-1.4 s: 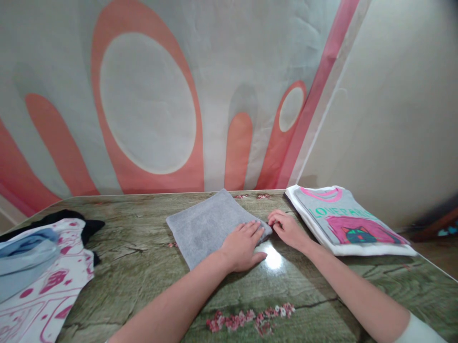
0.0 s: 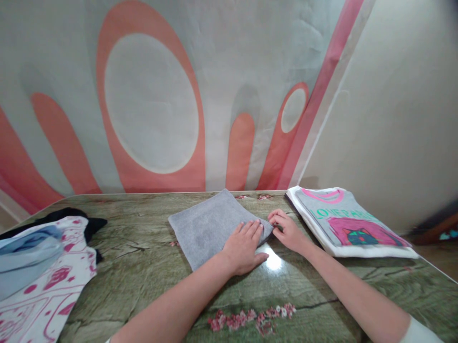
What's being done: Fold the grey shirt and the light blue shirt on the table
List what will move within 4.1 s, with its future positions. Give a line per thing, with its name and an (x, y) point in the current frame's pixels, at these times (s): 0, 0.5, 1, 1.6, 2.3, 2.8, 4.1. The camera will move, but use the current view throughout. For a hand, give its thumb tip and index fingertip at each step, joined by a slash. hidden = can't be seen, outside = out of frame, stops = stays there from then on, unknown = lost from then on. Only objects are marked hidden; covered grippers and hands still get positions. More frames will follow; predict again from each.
grey shirt: (218, 232) (217, 231) (219, 234) (230, 234) (233, 233) (236, 231) (229, 233)
left hand: (270, 256)/(265, 228) (269, 253)/(259, 223) (223, 216)/(217, 205) (211, 221)/(206, 211) (195, 251)/(188, 247) (194, 206)/(193, 202) (235, 225)/(227, 213)
right hand: (276, 230)/(270, 230) (265, 234)/(255, 219) (267, 227)/(262, 214) (272, 223)/(264, 219) (258, 225)/(254, 211) (240, 238)/(242, 220) (247, 238)/(246, 227)

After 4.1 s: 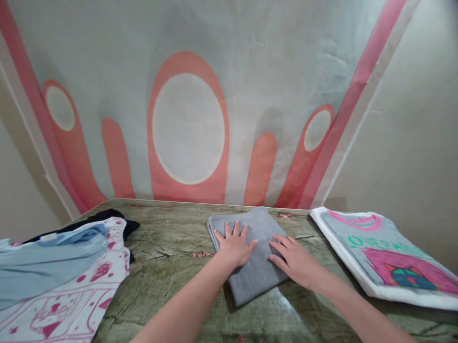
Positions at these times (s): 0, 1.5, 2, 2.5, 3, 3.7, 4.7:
grey shirt: (250, 250) (229, 253) (228, 253) (229, 252) (229, 252) (230, 253) (241, 273)
left hand: (257, 242)/(248, 228) (279, 257)/(274, 247) (276, 258)/(271, 254) (281, 260)/(275, 255) (279, 257)/(279, 246) (258, 240)/(253, 226) (230, 304)/(239, 278)
right hand: (271, 258)/(269, 246) (284, 238)/(281, 237) (285, 237)/(281, 234) (281, 235)/(279, 234) (284, 233)/(277, 225) (276, 240)/(272, 227) (292, 283)/(296, 285)

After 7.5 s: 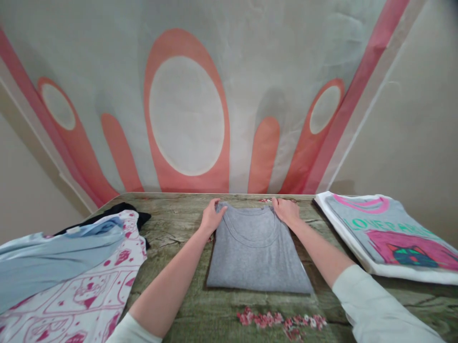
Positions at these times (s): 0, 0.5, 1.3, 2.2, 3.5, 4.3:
grey shirt: (256, 249) (255, 250) (254, 248) (255, 244) (253, 243) (250, 241)
left hand: (225, 207)/(221, 200) (240, 237)/(237, 221) (271, 280)/(271, 252) (288, 276)/(289, 253) unknown
right hand: (274, 199)/(277, 206) (271, 230)/(274, 215) (287, 224)/(284, 214) (300, 240)/(294, 232) (295, 248)/(292, 237) (301, 284)/(288, 246)

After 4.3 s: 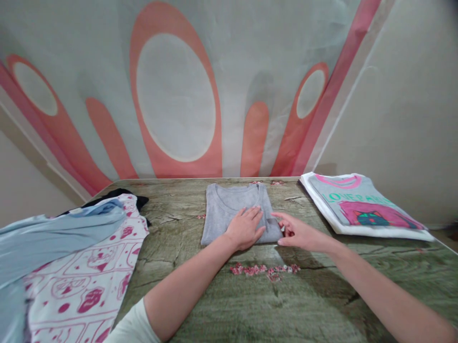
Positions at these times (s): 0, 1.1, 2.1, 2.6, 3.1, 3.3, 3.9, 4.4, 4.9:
left hand: (265, 228)/(265, 213) (277, 247)/(276, 225) (278, 246)/(275, 224) (275, 250)/(268, 223) (200, 240)/(201, 228) (197, 237)/(199, 229) (205, 241)/(202, 230) (208, 242)/(206, 227) (204, 238)/(202, 230)
right hand: (280, 242)/(271, 216) (284, 242)/(276, 219) (281, 229)/(277, 221) (272, 249)/(269, 225) (237, 244)/(231, 224) (217, 244)/(211, 226) (213, 251)/(207, 232) (212, 251)/(207, 230) (215, 245)/(213, 224)

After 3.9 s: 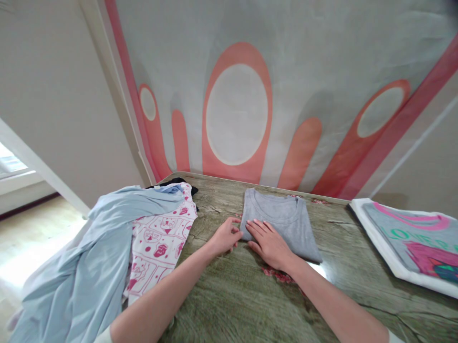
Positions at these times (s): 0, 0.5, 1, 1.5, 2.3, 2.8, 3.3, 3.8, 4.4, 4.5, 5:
grey shirt: (279, 223) (279, 222) (279, 222) (272, 222) (270, 223) (269, 228) (301, 242) (454, 203) (444, 239) (445, 238) (440, 238)
left hand: (243, 233)/(241, 223) (247, 235)/(245, 222) (243, 230)/(241, 223) (261, 230)/(258, 214) (252, 192)/(247, 194) (254, 197)/(252, 193) (279, 202)/(270, 186) (379, 164)/(368, 153) (410, 234)/(379, 212) (416, 241)/(383, 214) (417, 257)/(398, 230)
right hand: (250, 243)/(246, 226) (250, 243)/(246, 224) (253, 238)/(252, 220) (283, 218)/(291, 209) (303, 235)/(311, 233) (310, 237)/(306, 231) (355, 247)/(337, 221) outside outside outside outside

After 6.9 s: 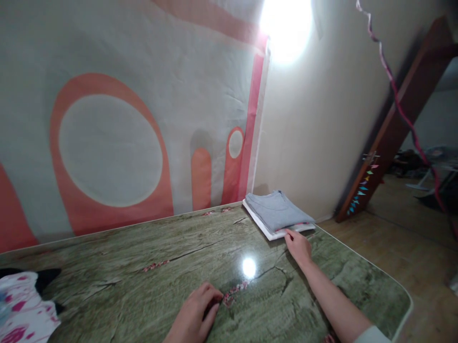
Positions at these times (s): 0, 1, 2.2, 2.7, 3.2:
left hand: (218, 306)/(223, 306) (218, 305)/(225, 304) outside outside unknown

